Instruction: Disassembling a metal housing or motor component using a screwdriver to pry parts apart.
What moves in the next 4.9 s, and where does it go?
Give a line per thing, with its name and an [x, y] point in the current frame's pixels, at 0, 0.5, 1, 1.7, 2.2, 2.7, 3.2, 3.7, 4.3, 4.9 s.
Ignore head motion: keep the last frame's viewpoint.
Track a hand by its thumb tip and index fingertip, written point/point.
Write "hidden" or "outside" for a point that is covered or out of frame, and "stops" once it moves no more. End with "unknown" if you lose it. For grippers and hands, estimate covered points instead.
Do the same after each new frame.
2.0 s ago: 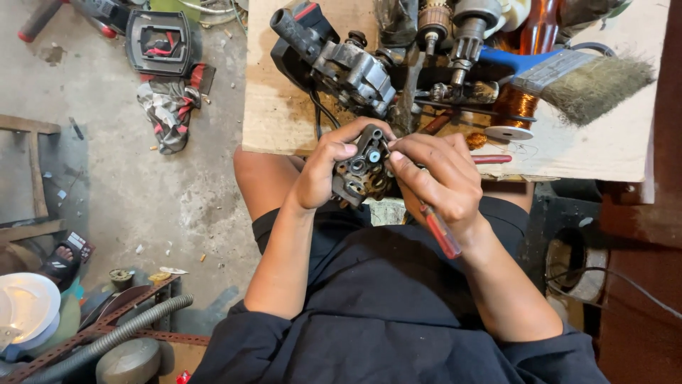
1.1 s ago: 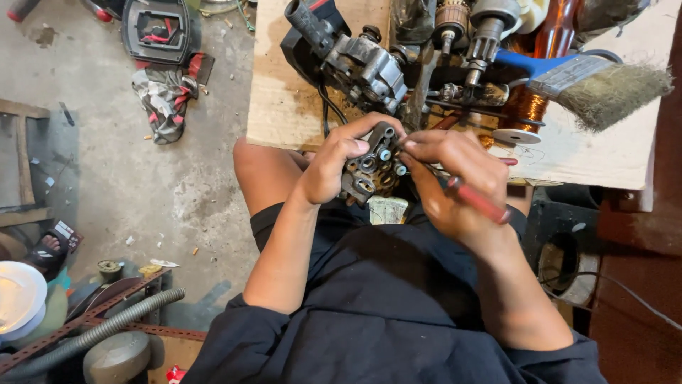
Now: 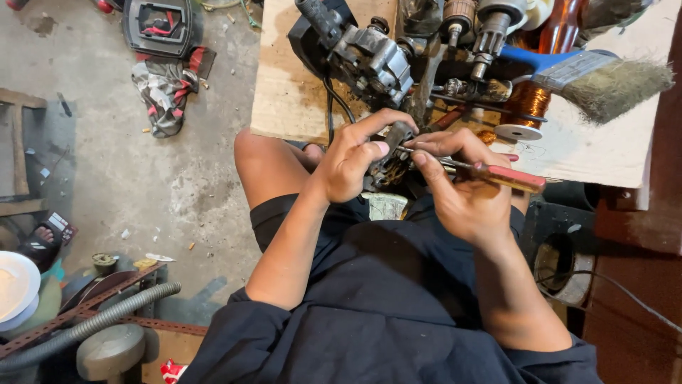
red-handled screwdriver: [473, 170] [472, 181] [472, 171] [465, 181] [459, 183] [454, 191] [467, 187] [471, 182] [481, 182] [473, 178]
right hand: [412, 152]/[417, 152] [410, 155]/[416, 156] [413, 150]/[419, 149] [417, 146]/[421, 150] [412, 145]/[414, 143] [415, 149]/[414, 150] [408, 153]/[415, 153] [411, 155]/[416, 153] [428, 149]/[431, 152] [420, 146]/[422, 147]

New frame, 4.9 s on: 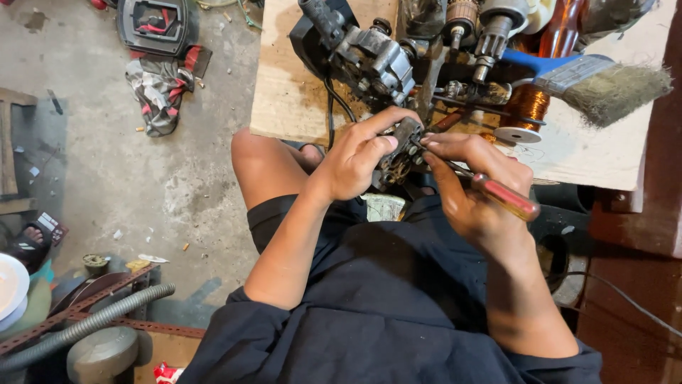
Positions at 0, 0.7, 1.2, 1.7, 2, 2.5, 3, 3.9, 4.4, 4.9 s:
dark metal pump housing: [400, 153] [398, 152] [397, 153] [397, 154] [395, 154] [393, 155] [408, 132] [386, 160] [375, 157] [372, 153]
red-handled screwdriver: [475, 179] [491, 176] [470, 191] [479, 164] [488, 174] [481, 156] [536, 174] [474, 190] [466, 197] [460, 192]
left hand: [389, 145]/[415, 123] [385, 143]/[416, 121] [378, 140]/[412, 124] [384, 146]/[414, 124] [377, 140]/[412, 124] [380, 143]/[411, 125] [414, 147]/[425, 95] [368, 138]/[401, 118] [356, 132]/[393, 120] [351, 134]/[382, 118]
right hand: [423, 146]/[425, 148] [427, 145]/[430, 144] [425, 152]/[425, 150] [422, 143]/[425, 144] [426, 146]/[430, 143] [422, 142]/[421, 143] [482, 147]/[494, 142] [417, 159]/[423, 153] [443, 188]/[418, 155] [402, 160]/[406, 157]

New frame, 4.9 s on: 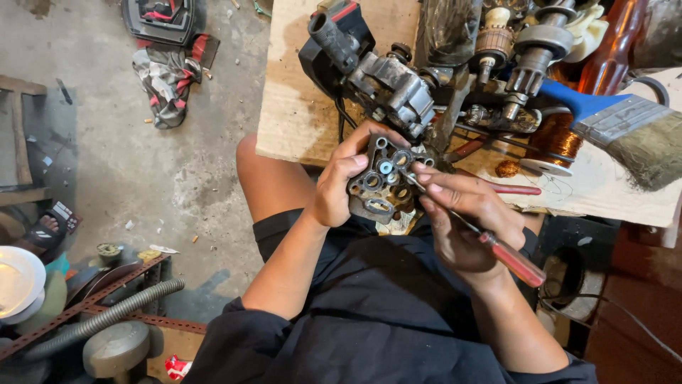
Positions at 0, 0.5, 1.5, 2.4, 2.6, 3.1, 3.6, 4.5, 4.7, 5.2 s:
dark metal pump housing: [386, 178] [386, 179] [395, 178] [398, 176] [401, 176] [399, 171] stops
red-handled screwdriver: [481, 235] [483, 237] [472, 253] [469, 239] [469, 249] [489, 246] [490, 217] [500, 189] [492, 203] [488, 214]
left hand: [365, 159]/[399, 139] [367, 160]/[407, 145] [374, 171]/[416, 145] [388, 169]/[421, 145] [388, 168]/[424, 142] [399, 208]/[424, 135] [406, 208]/[434, 141] [397, 207]/[430, 150] stops
right hand: [419, 192]/[424, 189] [423, 200]/[425, 195] [411, 205]/[419, 204] [419, 189]/[414, 189] [415, 208]/[412, 196] [426, 202]/[431, 202] [430, 179]/[433, 175] [439, 177]/[452, 179] [429, 185]/[445, 181] [432, 184]/[448, 183]

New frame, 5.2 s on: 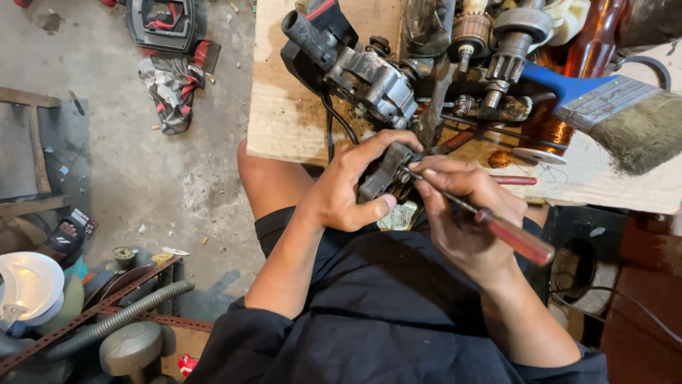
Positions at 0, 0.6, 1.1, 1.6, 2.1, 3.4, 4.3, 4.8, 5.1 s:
dark metal pump housing: [389, 173] [390, 177] [392, 177] [390, 175] [394, 177] [387, 180] [388, 185] stops
red-handled screwdriver: [478, 214] [492, 189] [490, 189] [490, 189] [501, 171] [467, 222] [481, 222] [493, 206] [486, 205]
left hand: [386, 207]/[414, 146] [384, 211]/[418, 153] [387, 211]/[417, 148] [386, 210]/[419, 149] [384, 211]/[422, 148] [374, 199]/[409, 152] [382, 199]/[416, 155] stops
right hand: [420, 184]/[435, 184] [428, 180]/[444, 179] [428, 183]/[440, 177] [428, 181]/[440, 179] [438, 176]/[452, 169] [411, 186]/[426, 182] [419, 183]/[429, 183] [427, 170]/[435, 168] [421, 174]/[428, 169]

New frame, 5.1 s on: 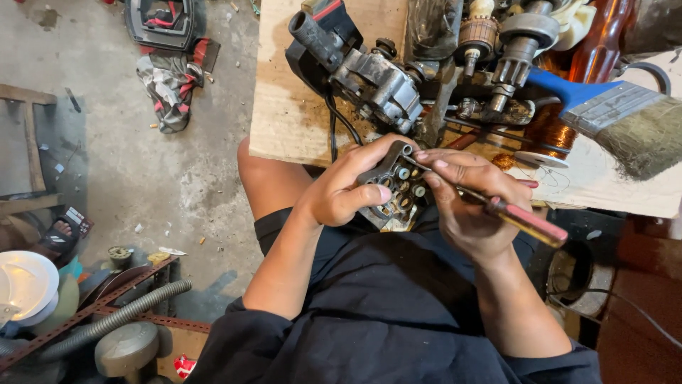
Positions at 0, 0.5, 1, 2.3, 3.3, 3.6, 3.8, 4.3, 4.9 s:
red-handled screwdriver: [488, 202] [470, 216] [484, 206] [490, 226] [484, 198] [466, 219] [457, 229] [492, 210] [491, 220]
left hand: [384, 194]/[420, 151] [381, 191]/[420, 152] [381, 193]/[419, 156] [387, 202]/[419, 140] [373, 214]/[416, 163] [376, 210]/[414, 159] [375, 205]/[414, 155] [376, 203]/[414, 154] [383, 198]/[421, 157]
right hand: [423, 171]/[431, 166] [413, 174]/[425, 174] [422, 175]/[432, 175] [431, 191]/[442, 192] [424, 190]/[432, 182] [415, 193]/[425, 186] [411, 182]/[422, 182] [432, 183]/[453, 185] [438, 175]/[436, 177]

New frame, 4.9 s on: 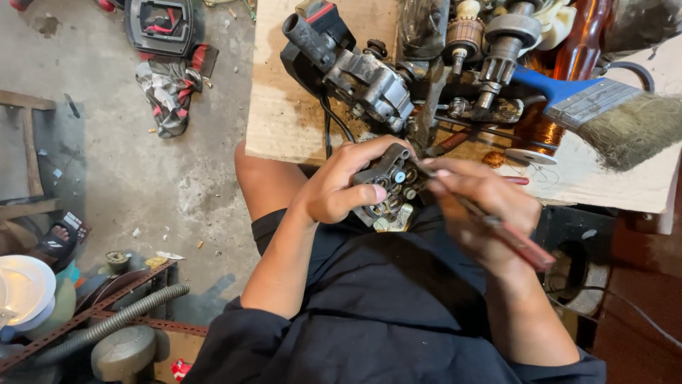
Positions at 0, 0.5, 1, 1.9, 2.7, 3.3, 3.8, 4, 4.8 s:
red-handled screwdriver: [487, 219] [496, 211] [472, 212] [486, 215] [450, 227] [483, 217] [455, 221] [462, 209] [496, 181]
left hand: [380, 198]/[417, 158] [395, 204]/[421, 151] [394, 203]/[420, 151] [385, 183]/[417, 148] [380, 179]/[408, 158] [378, 176]/[419, 144] [383, 188]/[424, 145] [384, 195]/[425, 150] [376, 198]/[425, 161]
right hand: [434, 176]/[432, 177] [436, 176]/[443, 180] [424, 171]/[426, 178] [435, 169]/[436, 173] [432, 174]/[431, 180] [432, 173]/[437, 173] [423, 164]/[423, 174] [419, 171]/[427, 178] [425, 174]/[445, 183]

